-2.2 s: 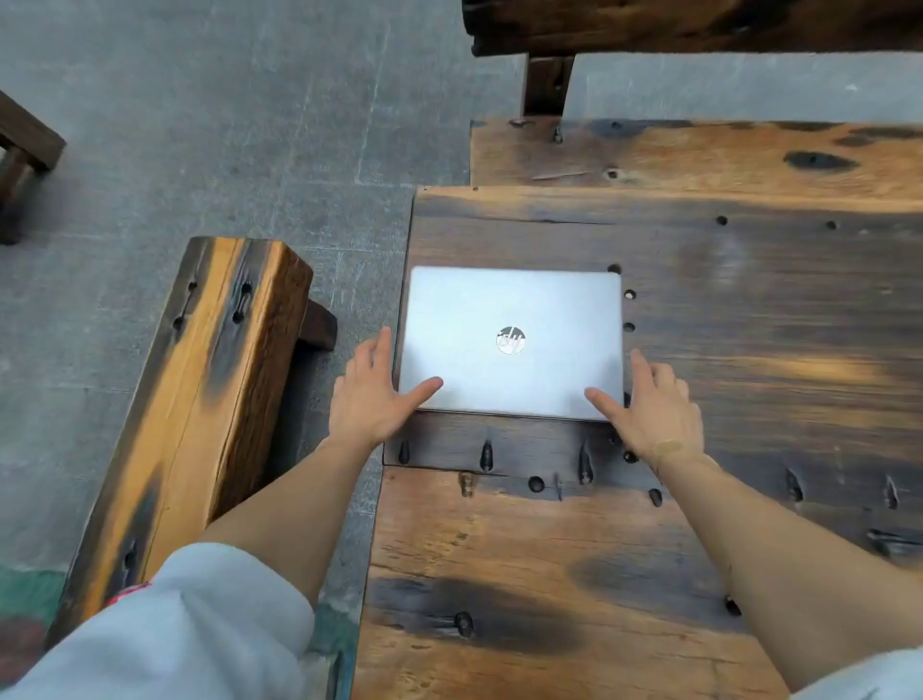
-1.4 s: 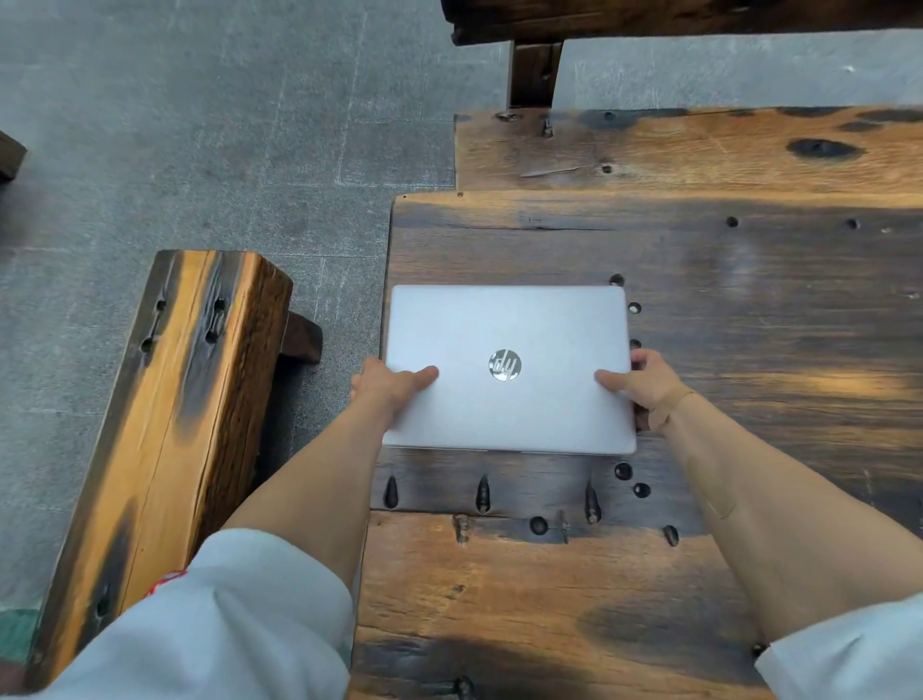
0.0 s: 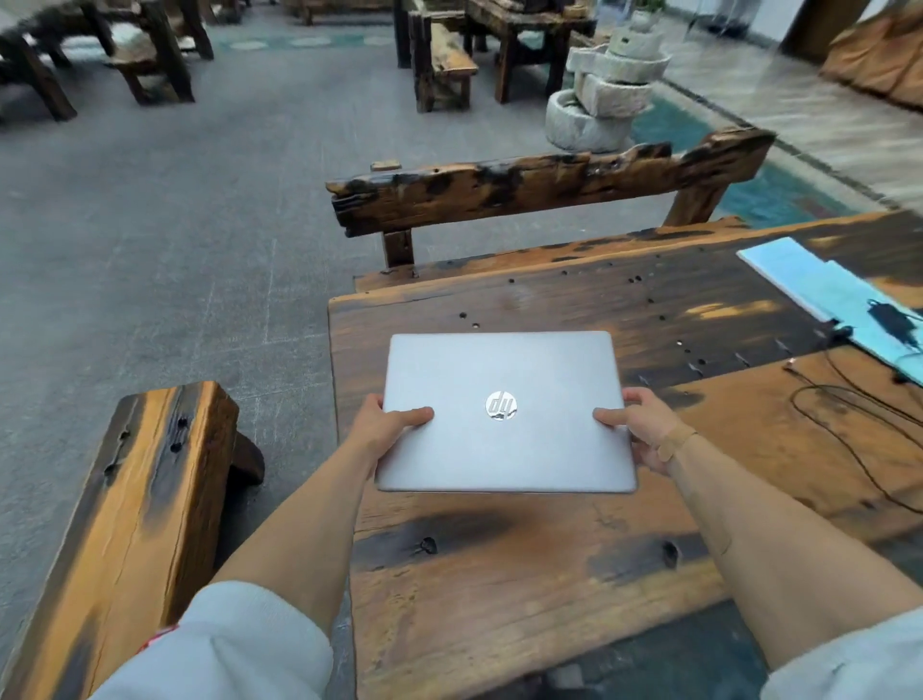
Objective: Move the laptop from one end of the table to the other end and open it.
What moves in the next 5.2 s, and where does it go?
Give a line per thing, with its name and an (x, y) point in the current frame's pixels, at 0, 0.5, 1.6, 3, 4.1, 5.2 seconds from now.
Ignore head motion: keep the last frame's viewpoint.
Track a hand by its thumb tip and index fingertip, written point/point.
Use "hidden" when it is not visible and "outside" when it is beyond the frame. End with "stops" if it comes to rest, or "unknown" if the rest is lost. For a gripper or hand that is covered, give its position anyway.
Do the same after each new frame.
silver HP laptop: (503, 411) (689, 428) (919, 415) (739, 330) (702, 353) (703, 353)
left hand: (431, 411)/(397, 404) (625, 412)/(582, 395) (845, 387)/(804, 374) (706, 339)/(669, 348) (670, 362)/(636, 372) (668, 362)/(636, 371)
right hand: (592, 416)/(609, 398) (810, 466)/(829, 450) outside (802, 322)/(793, 311) (754, 346)/(747, 339) (755, 345)/(745, 338)

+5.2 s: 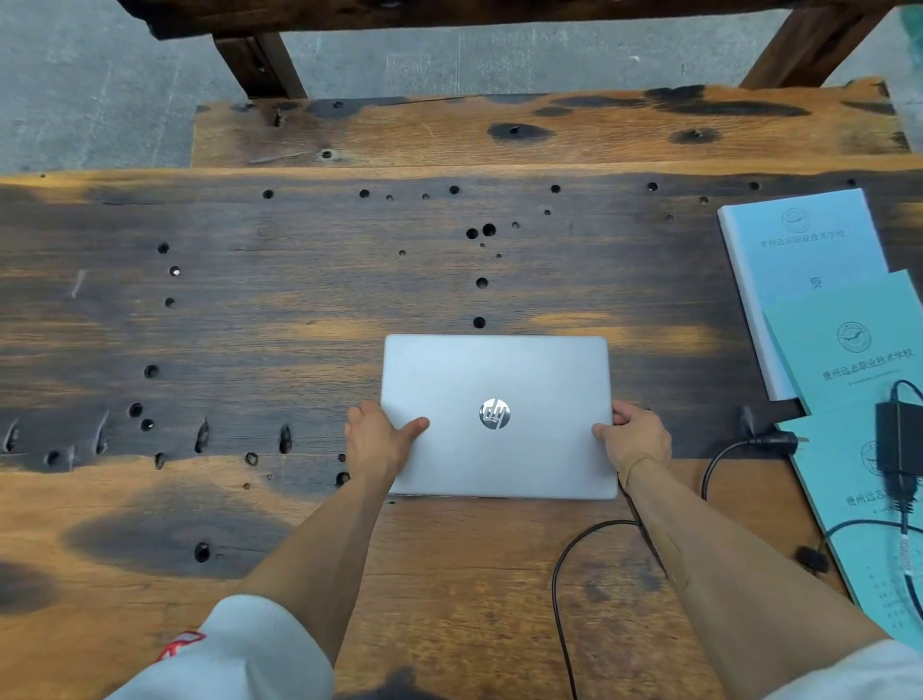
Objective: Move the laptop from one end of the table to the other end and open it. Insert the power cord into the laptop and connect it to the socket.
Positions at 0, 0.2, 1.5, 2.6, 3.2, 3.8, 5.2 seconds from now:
silver HP laptop: (498, 416) (498, 415) (492, 413) (493, 419) (496, 385) (495, 384) (490, 370)
left hand: (424, 418)/(376, 415) (424, 418)/(375, 412) (499, 480)/(516, 438) (509, 467)/(517, 445) (521, 274)/(514, 275) (523, 264)/(516, 255) (602, 447)/(598, 360)
right hand: (600, 425)/(602, 401) (605, 425)/(600, 410) (629, 499)/(607, 475) (629, 525)/(609, 489) (627, 515)/(608, 498) (619, 503)/(608, 495) (655, 405)/(651, 395)

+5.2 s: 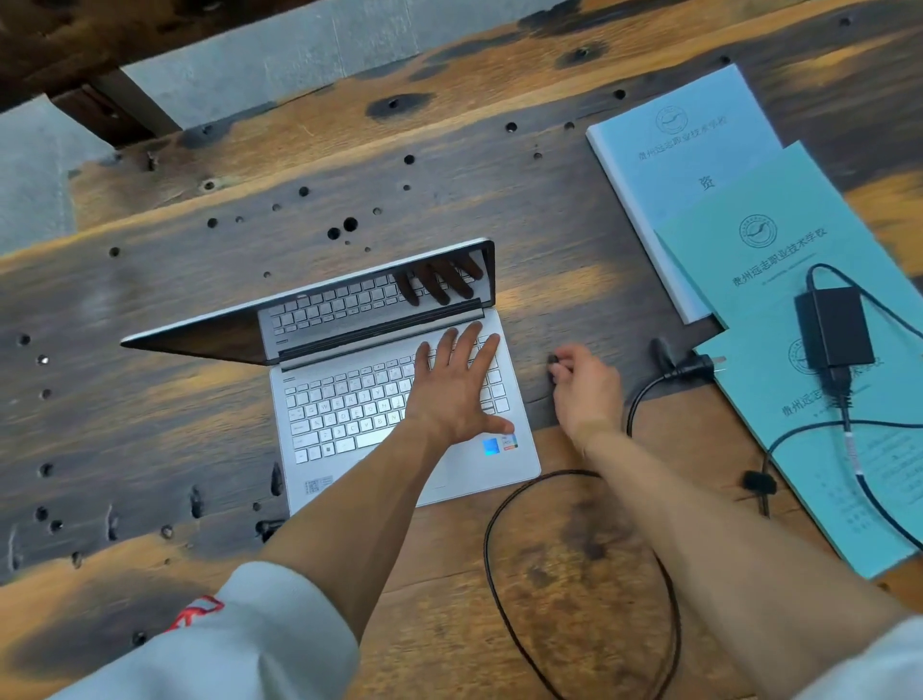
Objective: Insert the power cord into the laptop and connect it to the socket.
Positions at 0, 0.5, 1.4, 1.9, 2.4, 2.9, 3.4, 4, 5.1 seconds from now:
right hand: (561, 364)/(557, 354) (532, 328)/(522, 315) (526, 320)/(518, 308) (530, 318)/(524, 308) (529, 318)/(523, 310) (525, 320)/(520, 317) stops

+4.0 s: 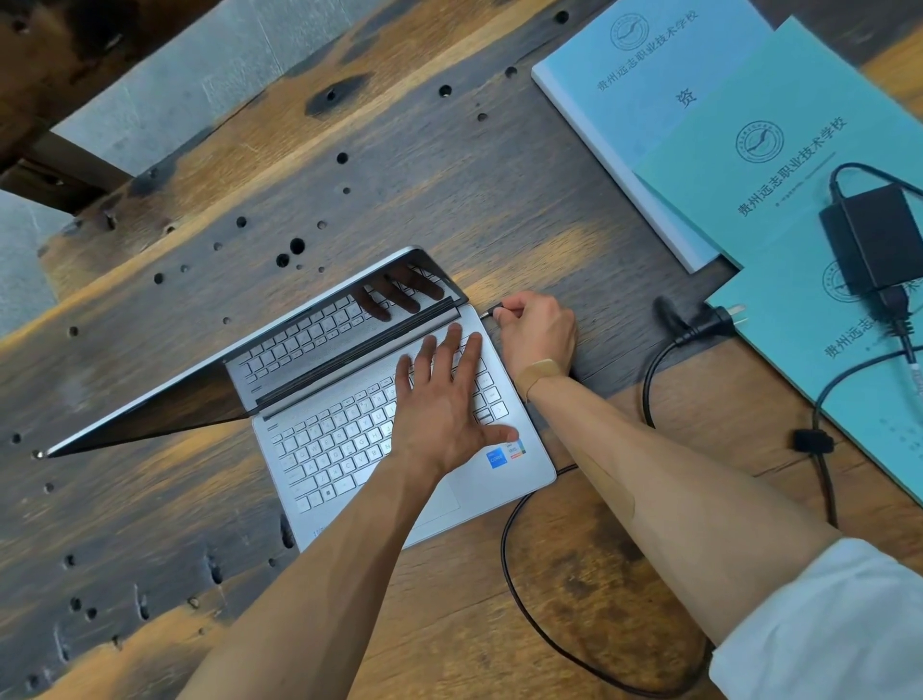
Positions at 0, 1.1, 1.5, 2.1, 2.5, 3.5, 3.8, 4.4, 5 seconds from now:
black power adapter with cord: (877, 238) (871, 241) (872, 239) (882, 237) (897, 245) (897, 245) (897, 245) (899, 224) outside
left hand: (519, 430)/(469, 332) (519, 430)/(471, 332) (520, 430)/(470, 333) (516, 429)/(471, 333) (532, 473)/(467, 376) (702, 494)/(636, 387) (712, 404)/(659, 340) (680, 354)/(659, 348) (790, 377)/(787, 391)
right hand: (500, 308)/(499, 309) (501, 307)/(501, 309) (497, 312)/(495, 318) (485, 364)/(495, 306) (582, 435)/(599, 352) outside outside (847, 275)/(909, 197) outside

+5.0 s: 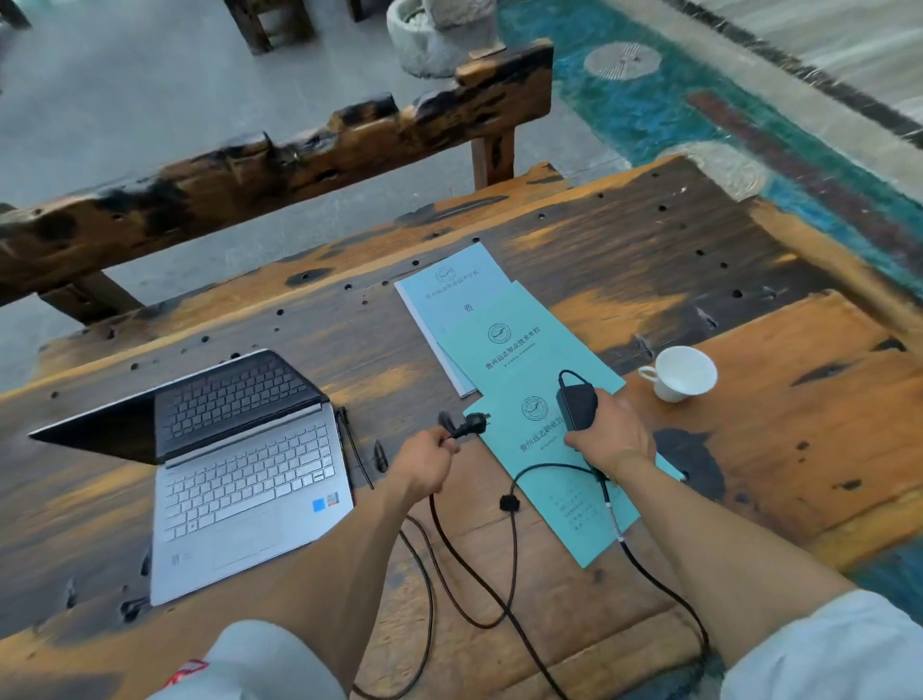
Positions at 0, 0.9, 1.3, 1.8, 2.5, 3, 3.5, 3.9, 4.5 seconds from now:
black power adapter with cord: (578, 407) outside outside outside outside outside outside outside outside
left hand: (449, 437)/(455, 448) outside outside outside outside outside outside outside outside
right hand: (566, 436)/(590, 400) outside outside outside outside outside outside outside outside

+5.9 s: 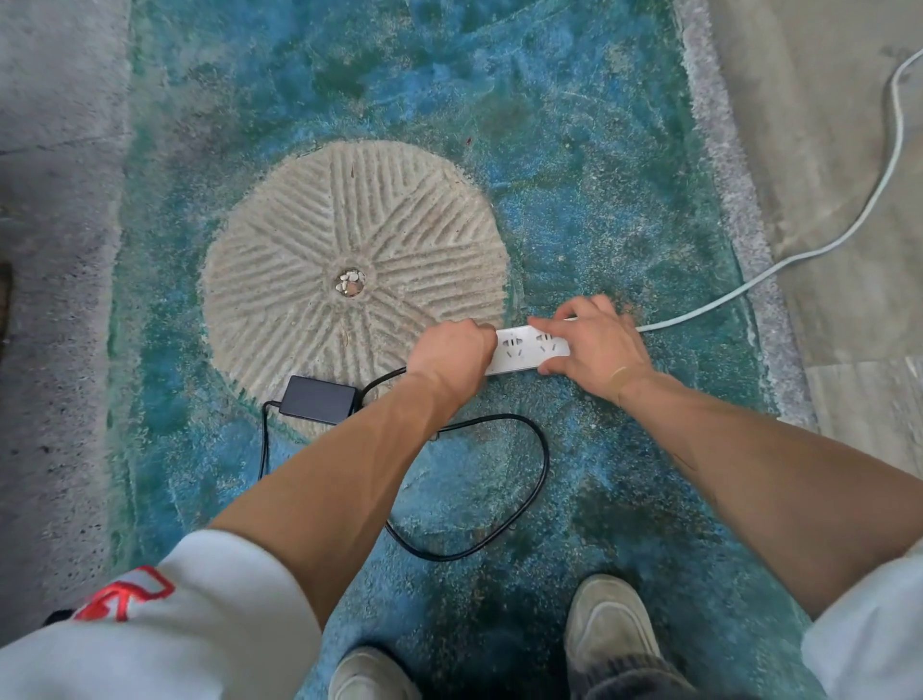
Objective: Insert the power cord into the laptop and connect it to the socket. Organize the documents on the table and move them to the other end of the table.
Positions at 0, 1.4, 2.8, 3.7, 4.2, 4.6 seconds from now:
black power adapter with cord: (319, 400) (265, 416) (265, 416) hidden hidden hidden

